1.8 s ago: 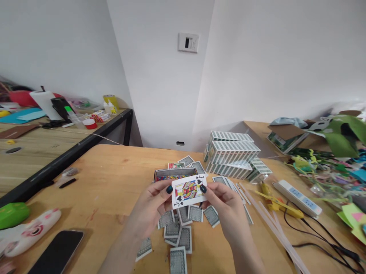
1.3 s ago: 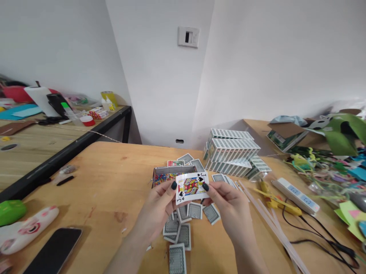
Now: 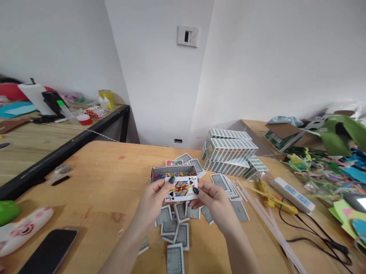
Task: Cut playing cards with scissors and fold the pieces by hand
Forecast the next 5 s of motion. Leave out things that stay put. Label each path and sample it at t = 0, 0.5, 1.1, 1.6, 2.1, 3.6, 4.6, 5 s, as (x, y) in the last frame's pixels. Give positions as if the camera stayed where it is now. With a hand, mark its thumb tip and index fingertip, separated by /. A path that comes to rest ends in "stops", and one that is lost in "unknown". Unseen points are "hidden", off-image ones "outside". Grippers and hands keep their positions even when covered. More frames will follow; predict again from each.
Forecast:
jack of spades playing card: (181, 189) (180, 205) (185, 203) (183, 201) (185, 203) (186, 210) stops
left hand: (177, 182)/(179, 182) (178, 197)/(182, 196) (181, 190)/(181, 187) (181, 189)/(181, 187) (181, 189)/(182, 186) (179, 196)/(180, 193) (178, 196)/(180, 192) (175, 194)/(177, 192)
right hand: (195, 187)/(191, 192) (188, 192)/(184, 190) (190, 187)/(186, 187) unknown

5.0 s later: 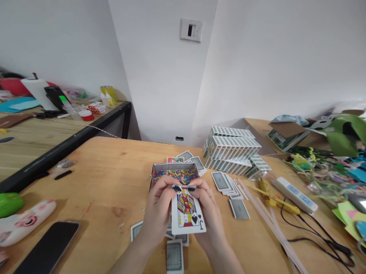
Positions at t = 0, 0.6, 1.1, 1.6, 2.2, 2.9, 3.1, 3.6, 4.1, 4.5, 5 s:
jack of spades playing card: (186, 209) (182, 189) (176, 188) (176, 187) (179, 190) (181, 187) (181, 189) (181, 191) (180, 193) (178, 199) (181, 202)
left hand: (175, 190)/(177, 188) (176, 184)/(182, 182) (182, 185)/(184, 182) (181, 185)/(183, 182) (178, 179)/(178, 181) (177, 182)/(184, 179) (178, 182)/(184, 180) (180, 184)/(183, 185) (182, 187)/(183, 187) (178, 185)/(180, 192) (181, 188)/(182, 194)
right hand: (192, 192)/(194, 190) (191, 185)/(184, 188) (188, 189)/(185, 188) (186, 189)/(183, 187) (185, 187)/(181, 187) (187, 187)/(185, 185) (188, 188)/(185, 186) (187, 190)/(184, 191) (186, 192)/(182, 194) (187, 191)/(182, 194) (185, 188)/(184, 195)

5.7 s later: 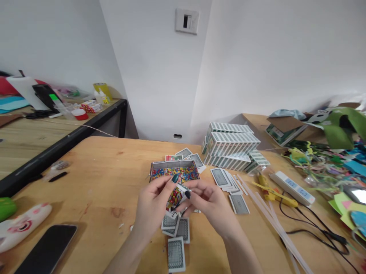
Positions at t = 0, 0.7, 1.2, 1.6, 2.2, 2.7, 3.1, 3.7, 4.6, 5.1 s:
jack of spades playing card: (177, 196) (182, 191) (183, 197) (182, 192) (182, 192) (181, 193) (184, 191) (184, 192) (184, 190) (187, 189)
left hand: (175, 181)/(178, 180) (177, 185)/(180, 182) (180, 188)/(182, 185) (174, 188)/(178, 190) (174, 189)/(180, 191) (173, 188)/(180, 189) (172, 187)/(177, 186) (181, 193)/(187, 192) (179, 191)/(184, 187) (179, 194)/(186, 185)
right hand: (186, 192)/(182, 188) (188, 185)/(187, 183) (194, 187)/(187, 189) (189, 184)/(188, 186) (189, 191)/(185, 189) (190, 195)/(182, 191) (193, 193)/(186, 186) (197, 191)/(190, 191) (196, 187)/(193, 187) (199, 185)/(194, 185)

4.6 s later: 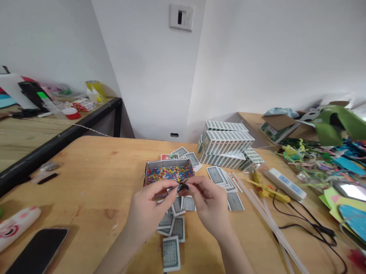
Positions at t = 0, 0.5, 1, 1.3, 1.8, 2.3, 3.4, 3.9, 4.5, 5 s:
jack of spades playing card: (178, 190) (180, 189) (180, 189) (181, 189) (182, 190) (180, 193) (180, 194) (179, 198) (179, 194) (177, 205)
left hand: (173, 191)/(178, 186) (172, 194)/(180, 185) (173, 193)/(179, 188) (171, 197)/(179, 188) (173, 195)/(180, 188) (171, 199)/(182, 190) (172, 187)/(175, 176) (169, 185)/(175, 181) (172, 187)/(175, 186) (175, 195)/(177, 198)
right hand: (190, 187)/(186, 187) (193, 185)/(188, 185) (190, 186)/(188, 186) (193, 185)/(190, 186) (192, 184)/(190, 186) (194, 182)/(191, 184) (189, 184)/(186, 178) (191, 185)/(184, 182) (189, 188)/(182, 186) (182, 197)/(179, 206)

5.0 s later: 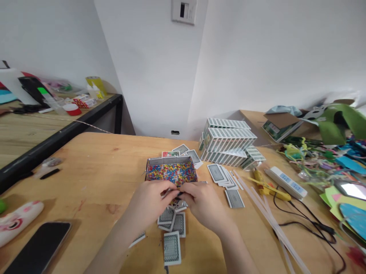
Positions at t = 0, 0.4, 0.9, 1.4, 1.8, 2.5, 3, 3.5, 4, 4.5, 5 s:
jack of spades playing card: (178, 200) (180, 203) (179, 203) (172, 207) (175, 197) (175, 197) (172, 201) (181, 196) (186, 195) (185, 197) (182, 195)
left hand: (176, 191)/(178, 194) (178, 191)/(183, 195) (175, 192)/(185, 187) (170, 189)/(175, 189) (171, 189)/(178, 185) (172, 187)/(175, 183) (165, 187)/(175, 184) (172, 190)/(178, 188) (178, 197)/(186, 191) (175, 196)/(184, 193) (171, 186)/(175, 184)
right hand: (184, 193)/(180, 201) (190, 193)/(181, 198) (191, 195)/(187, 206) (186, 195)/(176, 195) (187, 193)/(177, 195) (183, 189)/(178, 190) (187, 195)/(177, 191) (189, 185)/(185, 188) (194, 179)/(190, 184) (192, 178)/(190, 185) (193, 179)/(187, 183)

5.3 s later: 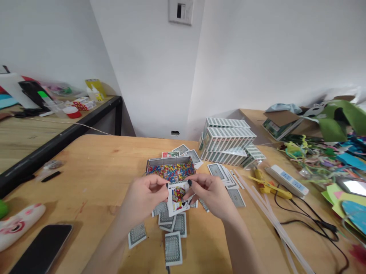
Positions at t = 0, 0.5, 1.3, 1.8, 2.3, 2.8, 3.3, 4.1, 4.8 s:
jack of spades playing card: (179, 198) (177, 192) (178, 191) (179, 187) (179, 186) (175, 197) (175, 198) (180, 189) (182, 193)
left hand: (168, 188)/(171, 187) (170, 181)/(170, 177) (171, 182)/(171, 176) (170, 183)/(171, 180) (169, 184)/(173, 183) (166, 178)/(167, 181) (164, 178)/(167, 180) (166, 181)/(173, 179) (165, 183)/(168, 187)
right hand: (189, 181)/(183, 183) (190, 177)/(185, 177) (189, 181)/(186, 178) (189, 182)/(188, 181) (190, 182)/(191, 184) (187, 184)/(187, 182) (189, 180)/(184, 182) (191, 178)/(189, 178) (192, 178)/(188, 176)

